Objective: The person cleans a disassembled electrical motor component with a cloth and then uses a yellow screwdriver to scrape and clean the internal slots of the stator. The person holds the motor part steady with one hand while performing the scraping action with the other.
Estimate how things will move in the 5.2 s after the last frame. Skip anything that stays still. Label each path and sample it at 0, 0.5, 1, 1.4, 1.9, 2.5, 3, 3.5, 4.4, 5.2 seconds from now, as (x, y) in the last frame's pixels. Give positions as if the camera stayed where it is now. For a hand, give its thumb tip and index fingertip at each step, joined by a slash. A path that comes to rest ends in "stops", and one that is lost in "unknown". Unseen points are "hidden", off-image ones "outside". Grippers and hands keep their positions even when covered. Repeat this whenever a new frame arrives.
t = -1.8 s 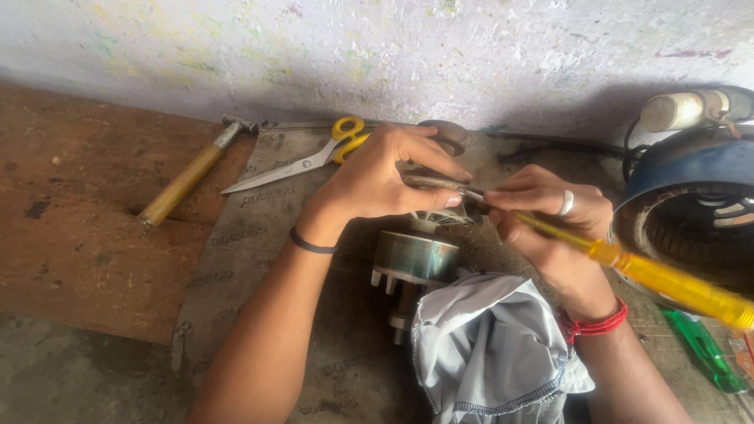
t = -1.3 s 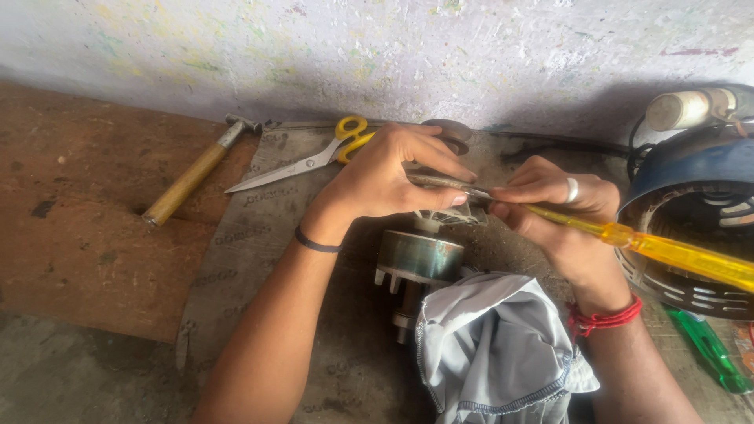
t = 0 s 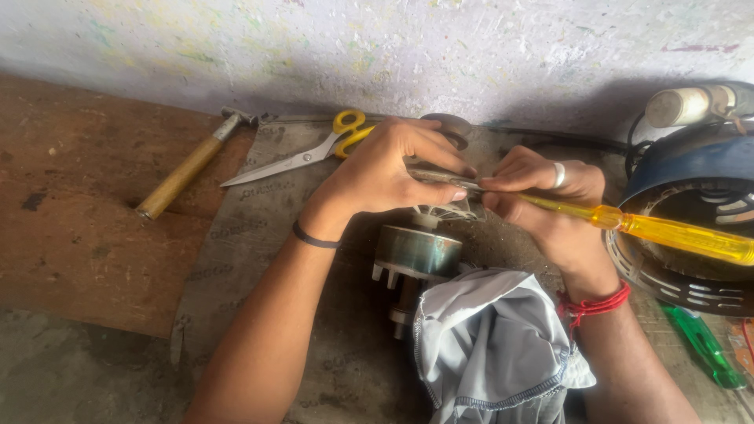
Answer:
yellow screwdriver: (607, 217) (623, 221) (601, 223) (603, 220) (620, 225) (595, 219) (608, 221) (589, 226) (611, 229) (620, 238)
left hand: (460, 198)/(467, 183) (459, 198)/(463, 185) (458, 197)/(465, 182) (461, 199)/(469, 182) (461, 204)/(465, 183) (461, 199)/(465, 186) (459, 198)/(464, 185) (458, 200)/(466, 182) (461, 202)/(467, 181) (473, 211)/(465, 169)
right hand: (490, 205)/(492, 193) (500, 201)/(499, 191) (487, 202)/(490, 193) (487, 208)/(488, 196) (496, 207)/(499, 192) (480, 203)/(479, 189) (485, 198)/(481, 185) (478, 207)/(476, 192) (487, 207)/(484, 191) (497, 206)/(497, 192)

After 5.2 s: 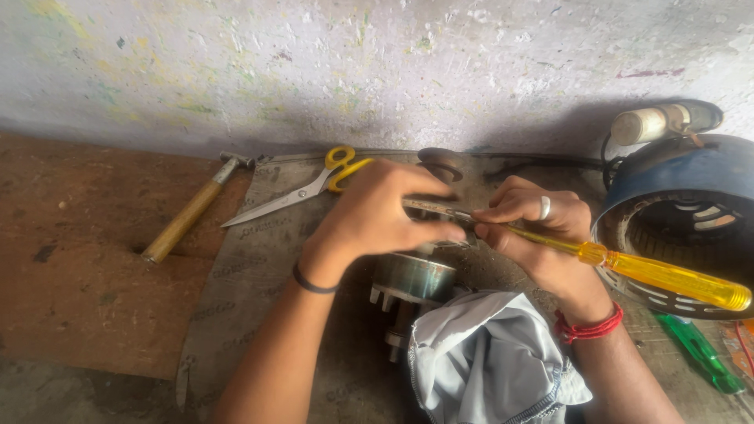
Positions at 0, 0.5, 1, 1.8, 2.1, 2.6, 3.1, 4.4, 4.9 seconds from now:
yellow screwdriver: (593, 254) (589, 247) (596, 250) (595, 244) (600, 248) (575, 248) (599, 244) (599, 258) (591, 255)
left hand: (457, 236)/(448, 198) (464, 227)/(444, 203) (463, 228)/(439, 205) (461, 226)/(438, 206) (463, 225)/(438, 204) (461, 226)/(439, 206) (464, 226)/(438, 206) (443, 224)/(433, 199) (456, 226)/(442, 202)

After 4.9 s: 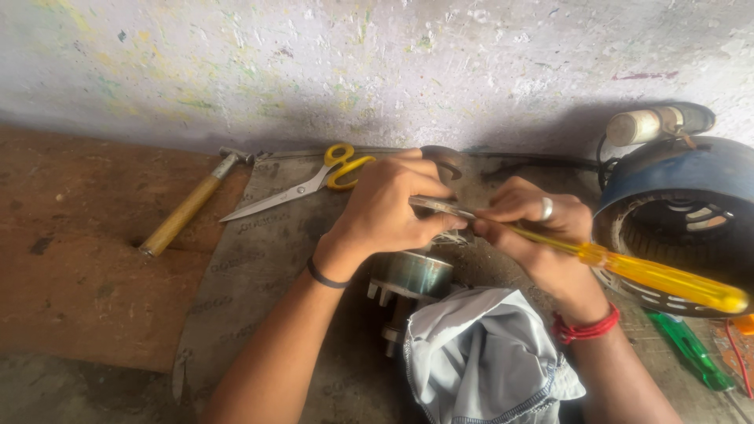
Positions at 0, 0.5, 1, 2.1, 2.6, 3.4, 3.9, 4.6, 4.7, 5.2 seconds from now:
yellow screwdriver: (593, 256) (593, 261) (578, 261) (579, 248) (596, 250) (601, 263) (576, 264) (607, 260) (602, 257) (611, 257)
left hand: (458, 225)/(445, 201) (457, 224)/(442, 200) (454, 220)/(444, 196) (461, 224)/(444, 198) (460, 225)/(445, 200) (457, 225)/(444, 200) (449, 222)/(442, 200) (440, 221)/(441, 199) (444, 220)/(443, 202) (453, 226)/(448, 200)

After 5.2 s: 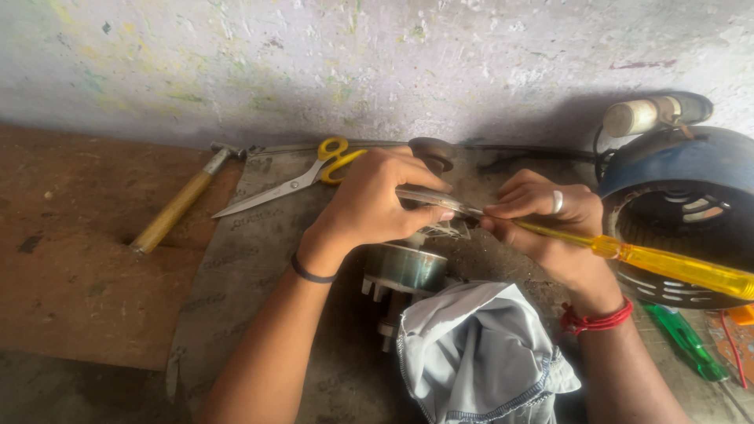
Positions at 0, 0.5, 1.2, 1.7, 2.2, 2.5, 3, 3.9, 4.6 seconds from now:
yellow screwdriver: (606, 247) (590, 240) (597, 252) (587, 237) (582, 242) (590, 238) (576, 239) (594, 245) (590, 249)
right hand: (482, 226)/(485, 214) (471, 221)/(480, 216) (473, 219)/(480, 215) (469, 221)/(473, 210) (464, 221)/(470, 212) (468, 222)/(471, 213) (464, 219)/(468, 212) (471, 219)/(477, 217) (468, 219)/(475, 219)

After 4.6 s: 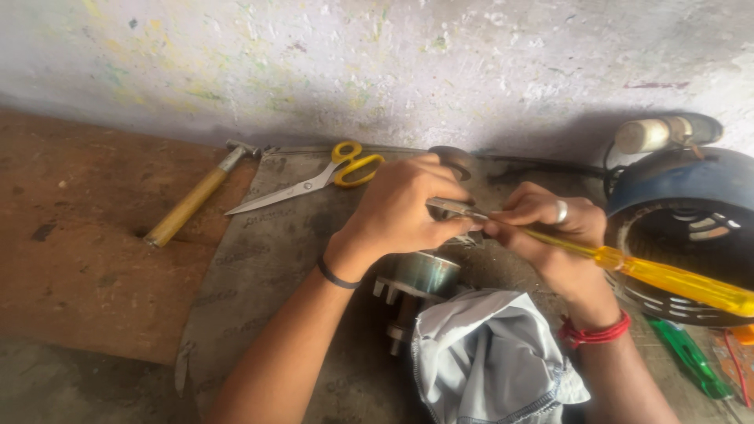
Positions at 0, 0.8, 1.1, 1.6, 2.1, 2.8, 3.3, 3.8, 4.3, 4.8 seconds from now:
yellow screwdriver: (608, 258) (606, 259) (603, 260) (621, 260) (612, 255) (615, 252) (614, 252) (588, 250) (583, 245) (613, 253)
right hand: (486, 225)/(494, 224) (483, 223)/(490, 223) (484, 222)/(491, 224) (495, 227)/(506, 226) (490, 228)/(493, 219) (494, 227)/(500, 225) (489, 226)/(496, 224) (480, 221)/(481, 219) (471, 217)/(477, 218) (484, 224)/(493, 220)

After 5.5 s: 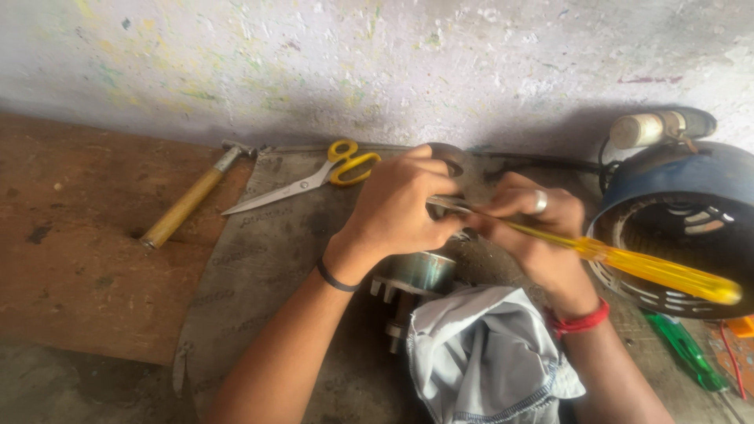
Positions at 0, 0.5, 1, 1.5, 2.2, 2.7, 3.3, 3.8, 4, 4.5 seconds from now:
yellow screwdriver: (590, 249) (611, 251) (615, 248) (589, 251) (591, 250) (600, 261) (600, 260) (609, 260) (597, 248) (595, 252)
right hand: (471, 220)/(483, 219) (488, 224)/(493, 217) (486, 223)/(495, 220) (476, 218)/(483, 219) (472, 224)/(476, 216) (480, 225)/(487, 216) stops

